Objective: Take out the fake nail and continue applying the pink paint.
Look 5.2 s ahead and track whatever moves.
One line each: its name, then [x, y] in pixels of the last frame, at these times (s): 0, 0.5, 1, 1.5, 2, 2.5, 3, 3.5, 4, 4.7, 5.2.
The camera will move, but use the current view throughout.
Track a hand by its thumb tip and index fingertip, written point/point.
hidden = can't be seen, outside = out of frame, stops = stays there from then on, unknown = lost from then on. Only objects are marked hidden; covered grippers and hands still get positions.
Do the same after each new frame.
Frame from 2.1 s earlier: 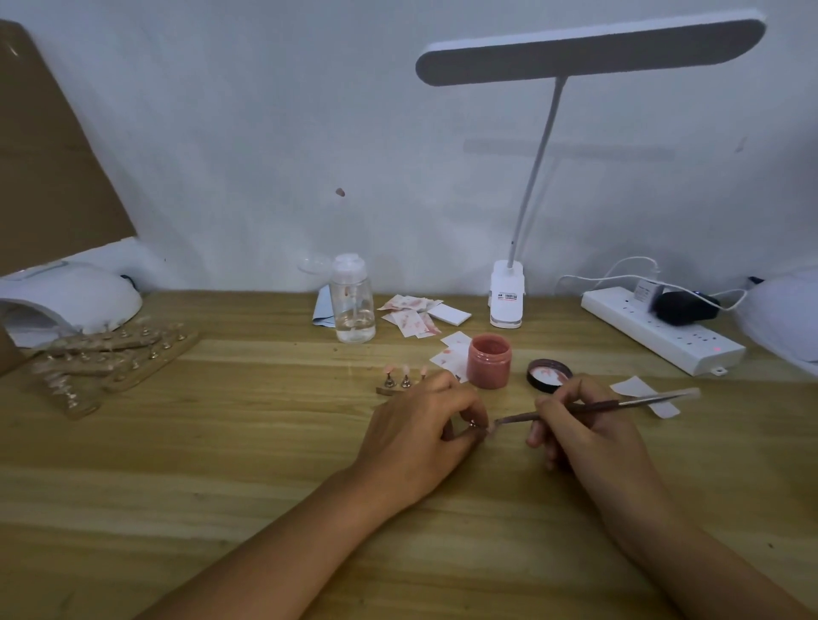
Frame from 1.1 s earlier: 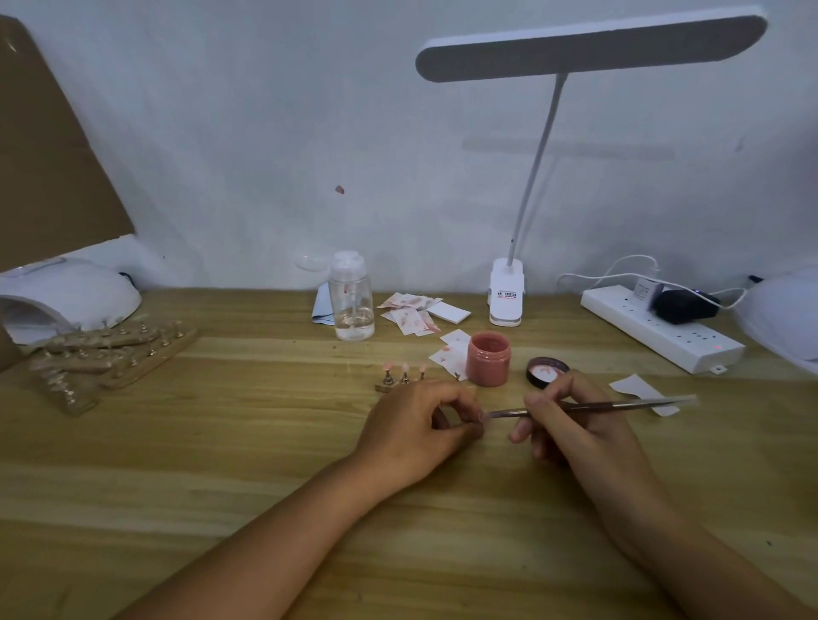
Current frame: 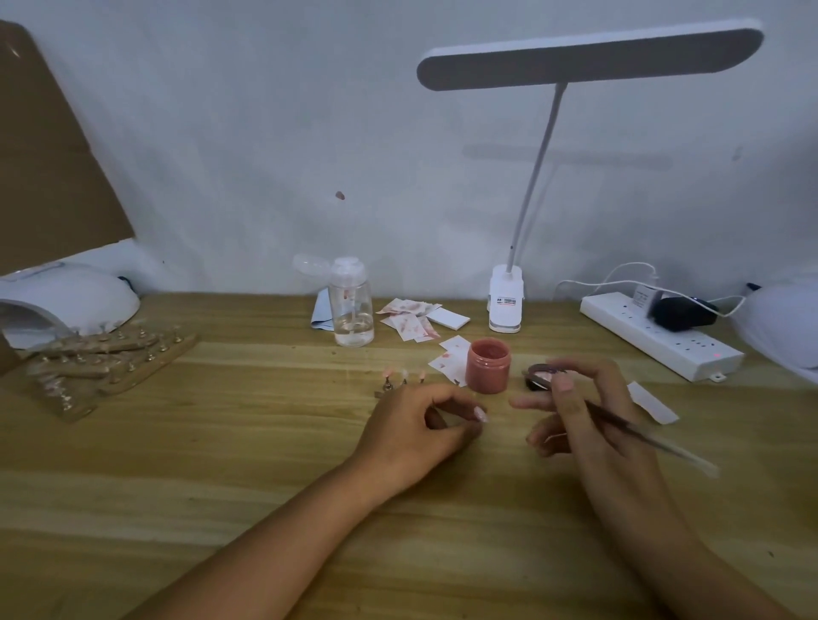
nail brush with dark handle: [622, 424] [572, 451] [583, 452] [595, 434] [590, 435] [563, 446] [555, 446] [557, 440] [594, 422] [533, 332] [587, 452]
nail holder strip with pink painted tips: [419, 386] [419, 386] [419, 386] [442, 401] [437, 402] [486, 434] [483, 434] [481, 433] [468, 422] [467, 413] [471, 412]
pale pink fake nail on metal stand: [479, 415] [500, 409] [507, 414] [519, 408] [517, 414] [507, 425] [503, 429] [504, 408] stops
left hand: [481, 426]/[488, 416] [495, 421]/[508, 403] [501, 426]/[489, 404] [465, 389]/[461, 366] [415, 415]/[410, 393] [451, 445]/[459, 415] [450, 447]/[456, 416] [451, 445]/[453, 415] [442, 438]/[440, 409] [441, 428]/[440, 408] [443, 425]/[444, 404]
right hand: [558, 378]/[545, 378] [496, 435]/[517, 395] [501, 437]/[518, 410] [515, 424]/[551, 384] [514, 430]/[543, 385] [511, 440]/[520, 400] [508, 442]/[517, 402] [508, 445]/[523, 401] [537, 386]/[540, 364] [502, 331]/[507, 338] [519, 412]/[530, 400]

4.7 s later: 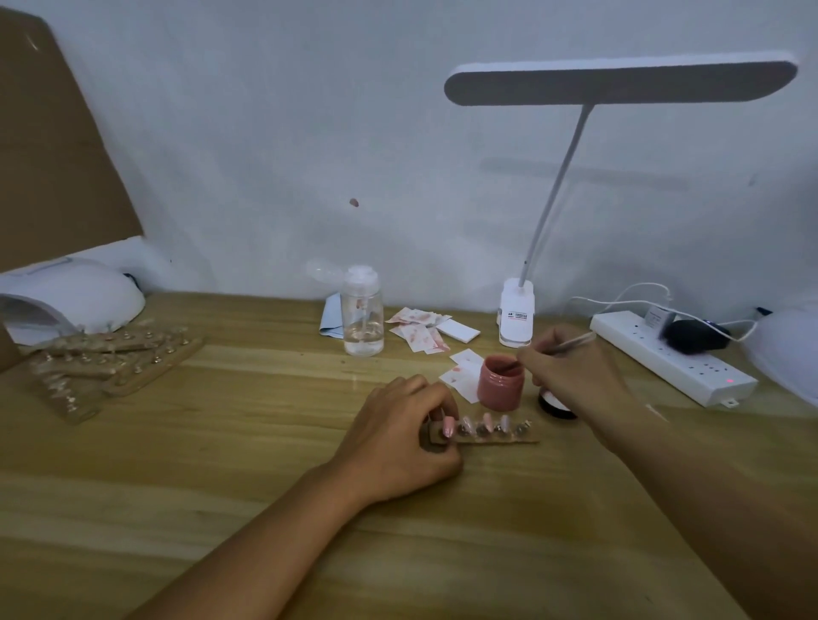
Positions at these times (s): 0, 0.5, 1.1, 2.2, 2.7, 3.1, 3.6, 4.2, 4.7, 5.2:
nail brush with dark handle: [550, 352] [610, 482] [584, 480] [608, 490] [600, 401] [588, 364] [539, 334] [522, 349] [652, 441] [635, 447]
black jar lid: [559, 403] [559, 403] [559, 403] [559, 403] [559, 399] [548, 369] [514, 350] [501, 358] [498, 364] [498, 364]
nail holder strip with pink painted tips: [484, 433] [487, 431] [486, 432] [488, 432] [516, 445] stops
pale pink fake nail on metal stand: [505, 426] [505, 426] [505, 426] [505, 426] [505, 426] [505, 426] [505, 426] [505, 426] [505, 426] [538, 434]
left hand: [456, 446]/[454, 425] [458, 443]/[459, 422] [458, 449]/[459, 424] [462, 445]/[458, 431] [441, 414]/[446, 380] [515, 397]/[497, 356] [519, 382]/[509, 339] [512, 381]/[497, 356] [498, 393]/[487, 356] [463, 388]/[453, 357]
right hand: [518, 349]/[523, 356] [539, 435]/[552, 424] [523, 440]/[539, 444] [537, 429]/[553, 433] [557, 424]/[570, 380] [551, 382]/[554, 341] [510, 366]/[509, 321] [491, 343]/[491, 327] [673, 467]/[621, 421] [552, 440]/[542, 420]

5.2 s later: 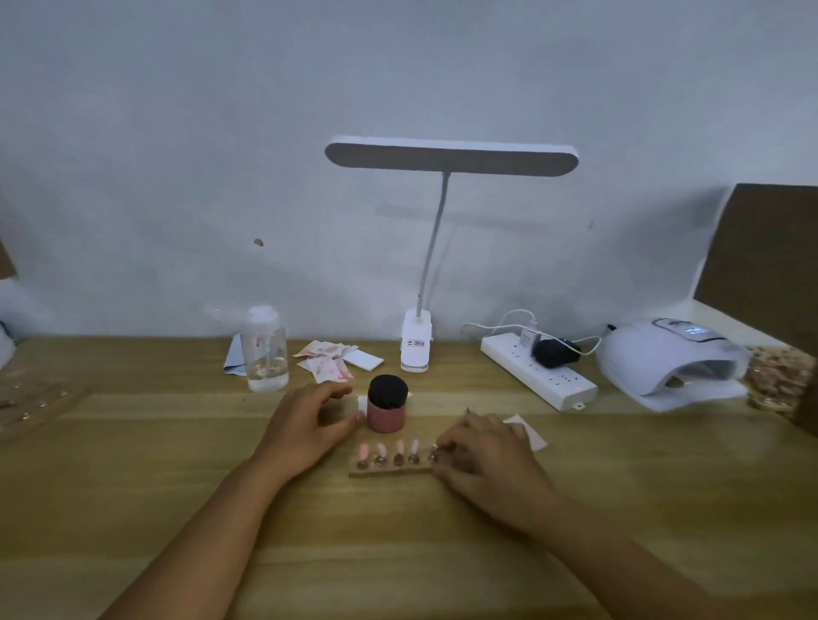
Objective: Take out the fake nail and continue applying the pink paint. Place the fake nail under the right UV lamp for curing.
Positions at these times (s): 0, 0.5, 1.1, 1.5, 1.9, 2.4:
nail holder strip with pink painted tips: [400, 461] [783, 433] [727, 397] [698, 378] [699, 381] [700, 386]
left hand: [361, 416]/[353, 386] [370, 330]/[367, 341] [715, 463]/[679, 477] [723, 467]/[684, 471] [715, 464]/[680, 475] [696, 447]/[672, 472]
right hand: [429, 456]/[425, 438] [811, 467]/outside unknown

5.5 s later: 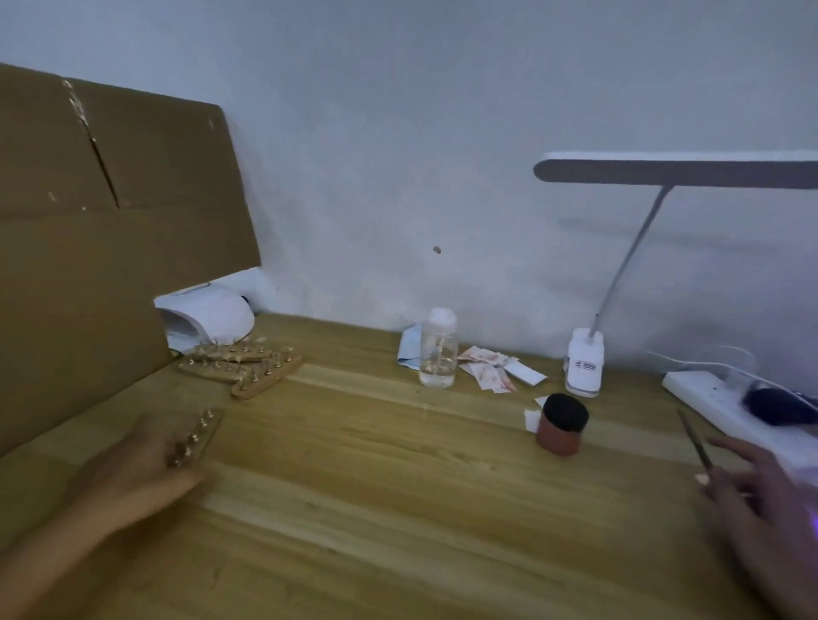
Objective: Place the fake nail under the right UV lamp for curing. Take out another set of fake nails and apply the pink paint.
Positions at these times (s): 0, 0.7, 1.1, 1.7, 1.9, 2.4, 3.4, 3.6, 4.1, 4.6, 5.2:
nail brush with dark handle: hidden [674, 516] [666, 517] [657, 523] [655, 523] [651, 525] [673, 518] [668, 518] [690, 515] [705, 516] [692, 501]
nail holder strip with clear tips: hidden [576, 492] [580, 495] [594, 508] [594, 508] [595, 508] [596, 508] [595, 507] [590, 508] [667, 548] [649, 506]
clear fake nail on metal stand: hidden [620, 497] [625, 500] [644, 513] [644, 514] [644, 510] [645, 502] [642, 502] [621, 480] [636, 494] [605, 491]

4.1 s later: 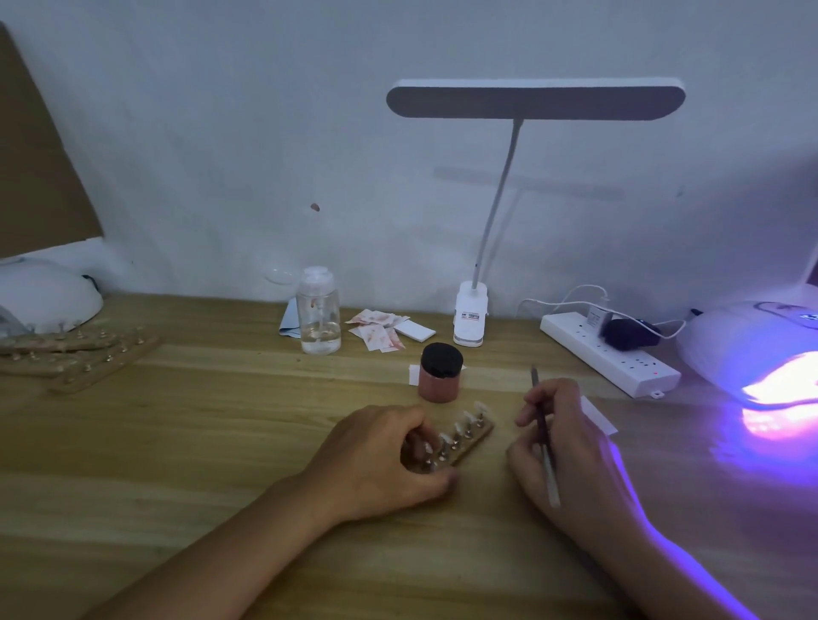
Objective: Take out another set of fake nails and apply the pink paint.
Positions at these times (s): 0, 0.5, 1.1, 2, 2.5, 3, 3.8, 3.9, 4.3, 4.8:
nail brush with dark handle: [544, 437] [556, 435] [550, 424] [507, 349] [626, 402] [516, 365] [524, 380] [528, 383] [582, 413] [574, 446]
black jar lid: [441, 359] [441, 359] [441, 359] [487, 338] [599, 415] stops
nail holder strip with clear tips: [452, 446] [517, 470] [510, 435] [502, 429] stops
clear fake nail on metal stand: [481, 414] [488, 424] [470, 428] stops
left hand: [459, 480]/[441, 451] [480, 462]/[478, 395] [488, 449]/[462, 417] [453, 389]/[433, 354] [457, 404]/[439, 351] [461, 395]/[440, 363] [449, 394]/[424, 351] [451, 397]/[420, 347] [475, 443]/[465, 426] [477, 431]/[465, 424]
right hand: [522, 447]/[530, 408] [498, 445]/[535, 409] [512, 460]/[532, 399] [457, 349]/[482, 325] [605, 394]/[607, 382] [482, 366]/[489, 371] [499, 369]/[495, 370] [502, 368]/[496, 370] [530, 391]/[539, 402] [511, 425]/[517, 426]

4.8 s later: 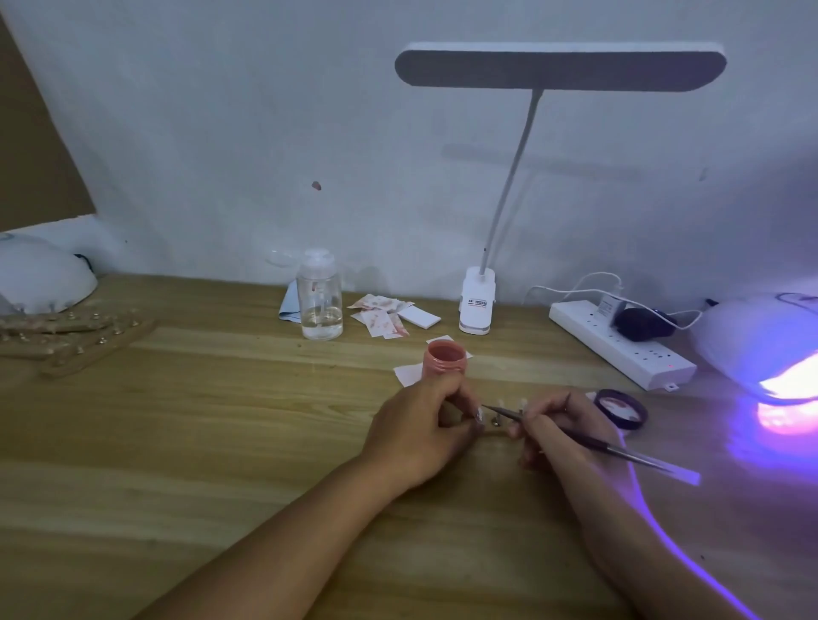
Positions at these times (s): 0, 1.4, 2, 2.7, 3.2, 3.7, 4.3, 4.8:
nail brush with dark handle: [589, 442] [496, 327] [569, 446] [577, 443] [573, 444] [571, 448] stops
right hand: [522, 418]/[529, 420] [478, 326]/[477, 335] [511, 420]/[521, 427] [522, 406]/[533, 423] [515, 409]/[529, 426] [516, 412]/[530, 426] [520, 420]/[533, 425] [516, 421]/[529, 428]

